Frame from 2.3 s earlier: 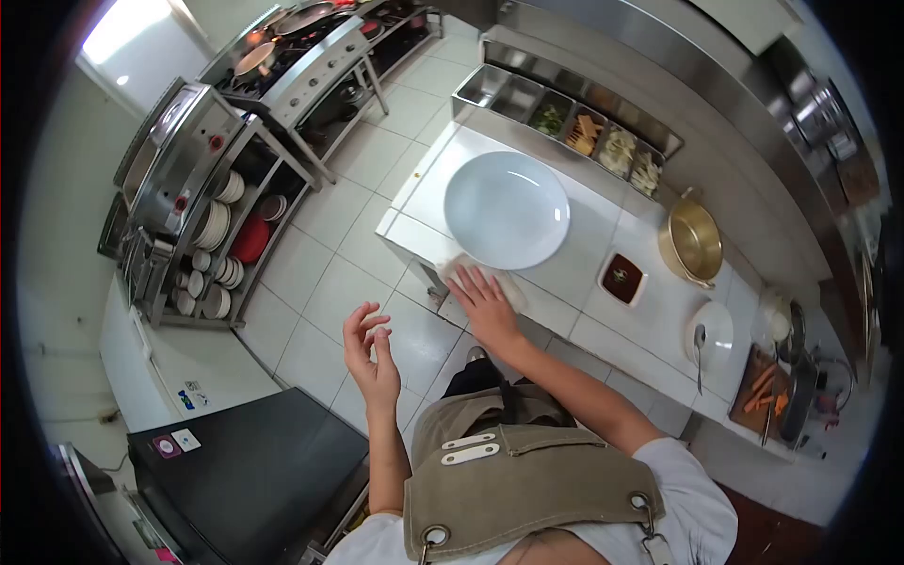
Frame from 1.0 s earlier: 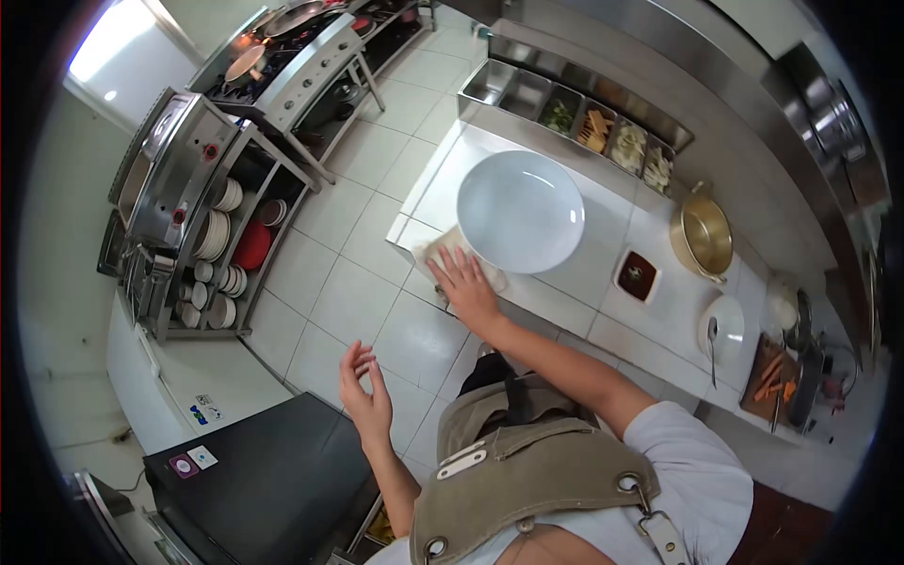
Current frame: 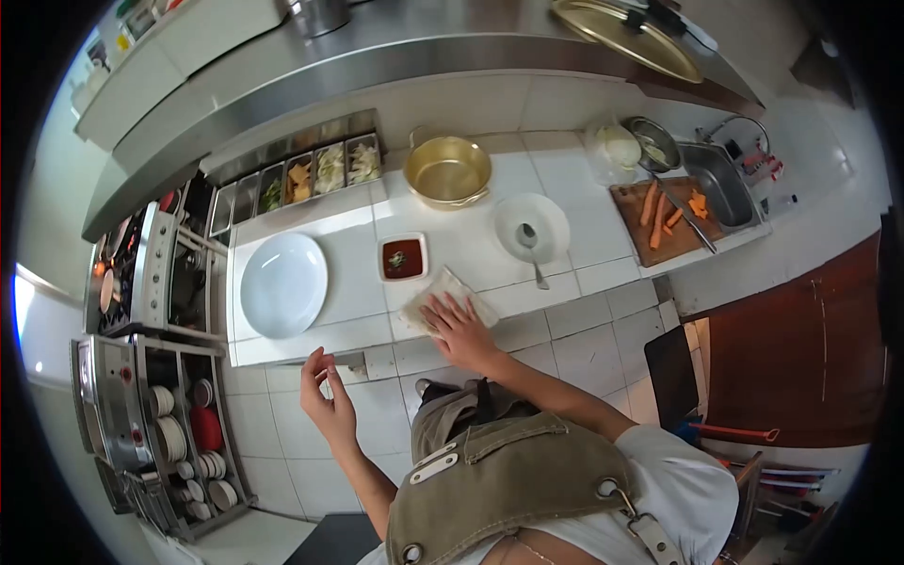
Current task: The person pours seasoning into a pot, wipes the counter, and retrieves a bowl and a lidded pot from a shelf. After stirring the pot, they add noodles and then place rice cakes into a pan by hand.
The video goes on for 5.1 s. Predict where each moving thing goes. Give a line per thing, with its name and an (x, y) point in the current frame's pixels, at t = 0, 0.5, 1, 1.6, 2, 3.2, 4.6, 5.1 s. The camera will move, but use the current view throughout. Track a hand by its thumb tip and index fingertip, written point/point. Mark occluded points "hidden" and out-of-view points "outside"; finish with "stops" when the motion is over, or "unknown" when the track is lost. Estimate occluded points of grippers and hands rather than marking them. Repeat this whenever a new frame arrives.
white wiping cloth: (448, 302) (596, 201) (550, 159) hidden hidden hidden hidden hidden
left hand: (328, 367)/(321, 350) (331, 378)/(321, 361) (285, 461)/(265, 452) (300, 461)/(306, 458) (254, 447)/(268, 449) (184, 283)/(188, 288) (208, 331)/(213, 334) unknown
right hand: (438, 340)/(428, 309) (602, 199)/(599, 179) (581, 165)/(576, 157) (206, 330)/(203, 313) (141, 347)/(139, 339) (170, 215)/(177, 214) (547, 291)/(558, 293) unknown

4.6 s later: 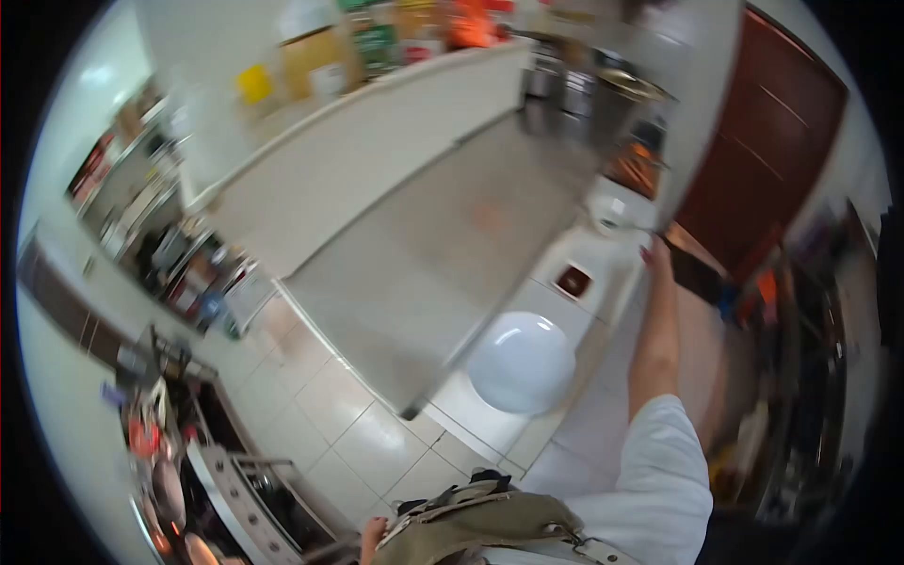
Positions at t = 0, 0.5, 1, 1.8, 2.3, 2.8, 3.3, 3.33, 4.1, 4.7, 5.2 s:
long metal spoon: hidden hidden (527, 346) (164, 533) (183, 543) (189, 543) (199, 549) (199, 550) (196, 549) (193, 547) (199, 554)

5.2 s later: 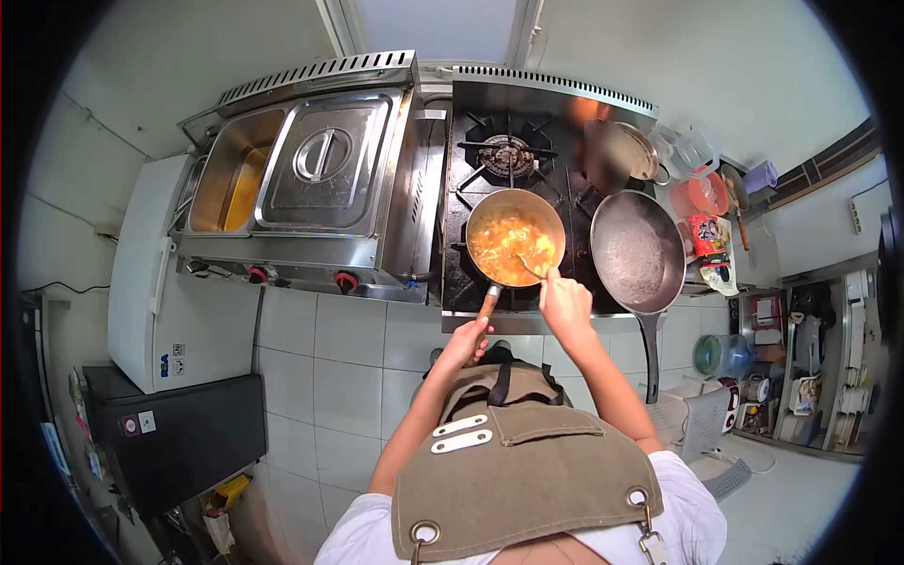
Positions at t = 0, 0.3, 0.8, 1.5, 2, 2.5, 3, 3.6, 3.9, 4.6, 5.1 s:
long metal spoon: (530, 268) (511, 274) (553, 265) (530, 230) (521, 271) (518, 233) (517, 234) (535, 275) (569, 243) (549, 234) (519, 268)
right hand: (549, 282)/(554, 283) (532, 286)/(537, 287) (573, 275)/(576, 275) (544, 228)/(548, 226) (545, 273)/(550, 270) (530, 244)/(534, 242) (534, 243)/(536, 240) (562, 288)/(563, 282) (594, 264)/(590, 256) (563, 242)/(557, 234) (547, 270)/(538, 265)

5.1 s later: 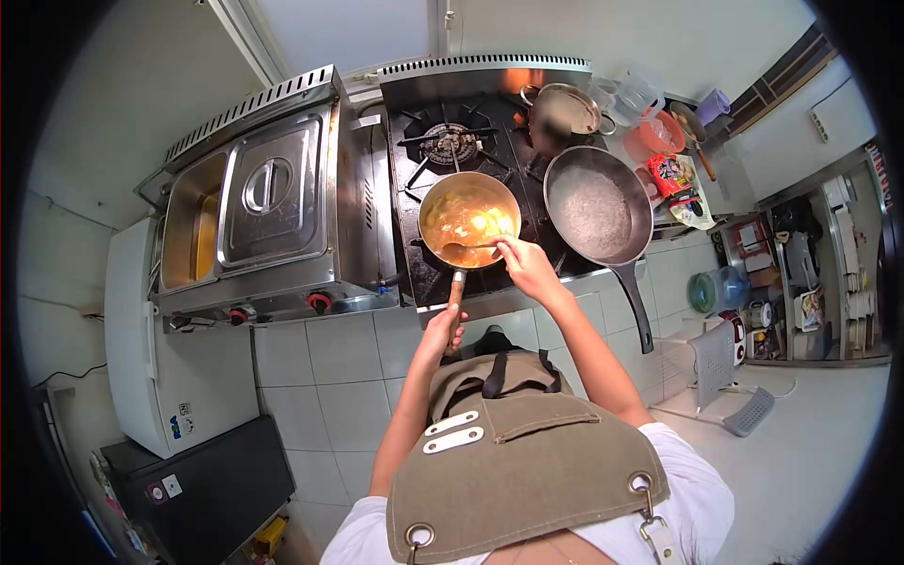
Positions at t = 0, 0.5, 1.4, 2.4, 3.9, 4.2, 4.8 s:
long metal spoon: (475, 247) (496, 244) (523, 235) (579, 228) (685, 297) (693, 296) (709, 311)
right hand: (502, 244)/(493, 240) (529, 241)/(520, 241) (571, 242)/(560, 237) (657, 219)/(636, 228) (727, 29)/(737, 101) (731, 27)/(742, 99) (741, 28)/(752, 104)

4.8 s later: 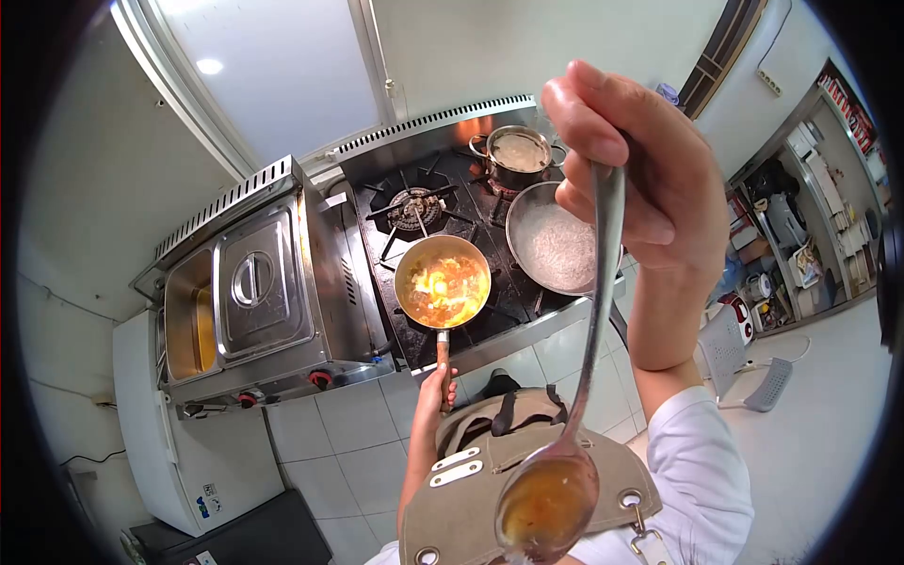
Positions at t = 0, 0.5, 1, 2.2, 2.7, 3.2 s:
long metal spoon: (588, 370) (624, 392) (641, 399) hidden hidden (645, 390)
right hand: (593, 61)/(612, 150) (608, 38)/(629, 128) (644, 16)/(637, 107) unknown

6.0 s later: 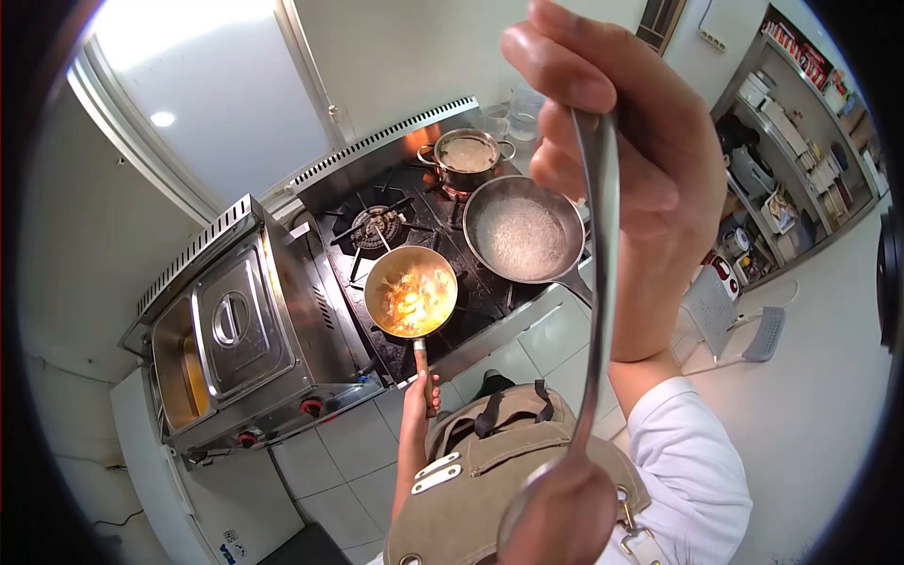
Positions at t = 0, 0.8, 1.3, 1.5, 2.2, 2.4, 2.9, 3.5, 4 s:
long metal spoon: hidden (651, 220) (564, 166) (546, 169) stops
red instant noodle packet: hidden (589, 167) (589, 167) (589, 167) (589, 167) (589, 167) (581, 167) (608, 154) (464, 276)
left hand: (423, 372)/(437, 380) (378, 379)/(397, 380) (474, 443)/(488, 443) (510, 452)/(518, 453) (531, 447)/(533, 448) (535, 450)/(536, 450) (537, 453)/(538, 454) (509, 365)/(498, 361) (498, 316)/(460, 302)

